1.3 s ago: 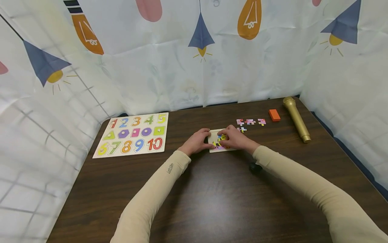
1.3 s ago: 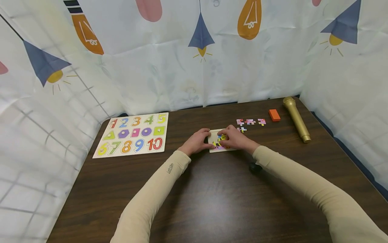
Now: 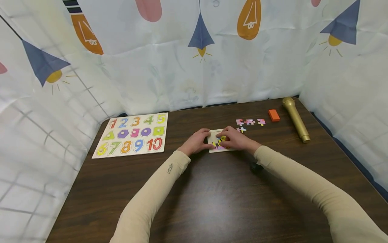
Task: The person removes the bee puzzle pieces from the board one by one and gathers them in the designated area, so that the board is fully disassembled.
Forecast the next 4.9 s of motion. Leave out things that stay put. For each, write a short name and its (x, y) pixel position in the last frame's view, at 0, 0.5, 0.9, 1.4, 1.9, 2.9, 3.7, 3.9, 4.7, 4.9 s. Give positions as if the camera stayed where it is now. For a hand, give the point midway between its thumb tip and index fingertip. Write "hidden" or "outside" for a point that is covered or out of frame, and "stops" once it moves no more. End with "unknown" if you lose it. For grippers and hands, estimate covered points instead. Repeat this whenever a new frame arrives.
yellow, black and blue jigsaw piece: (222, 139) (222, 139) (222, 139) (223, 138) (232, 132) (253, 129) stops
right hand: (213, 141) (214, 141) (214, 140) (214, 139) (224, 133) (247, 131) stops

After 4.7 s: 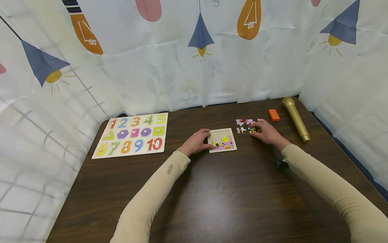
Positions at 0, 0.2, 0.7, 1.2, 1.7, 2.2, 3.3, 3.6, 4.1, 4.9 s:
right hand: (247, 131) (247, 131) (243, 129) (226, 138) (220, 141) stops

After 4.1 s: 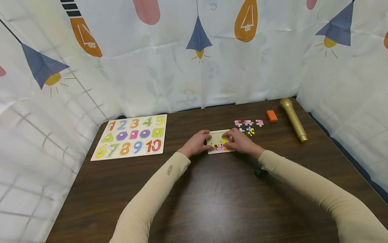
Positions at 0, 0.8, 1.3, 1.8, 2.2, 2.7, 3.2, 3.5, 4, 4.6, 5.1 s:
yellow and pink bee-face jigsaw piece: (225, 140) (225, 141) (225, 140) (225, 140) (224, 140) (225, 140) (225, 140) (225, 140) (232, 137) (261, 131) (261, 131)
right hand: (218, 142) (218, 142) (218, 141) (219, 141) (217, 142) (217, 142) (218, 142) (218, 142) (226, 138) (256, 132) (256, 132)

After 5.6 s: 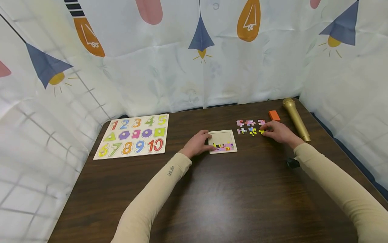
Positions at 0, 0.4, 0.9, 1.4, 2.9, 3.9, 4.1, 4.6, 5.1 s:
right hand: (258, 132) (258, 132) (258, 132) (254, 131) (205, 149) stops

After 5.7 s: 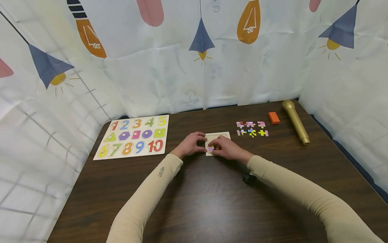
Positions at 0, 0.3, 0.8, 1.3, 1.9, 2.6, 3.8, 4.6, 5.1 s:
pink corner jigsaw piece: (210, 148) (210, 149) (211, 149) (211, 148) (213, 145) (235, 139) (241, 142) stops
right hand: (204, 151) (204, 150) (204, 150) (204, 149) (206, 146) (228, 140) (237, 143) (226, 145) (211, 151)

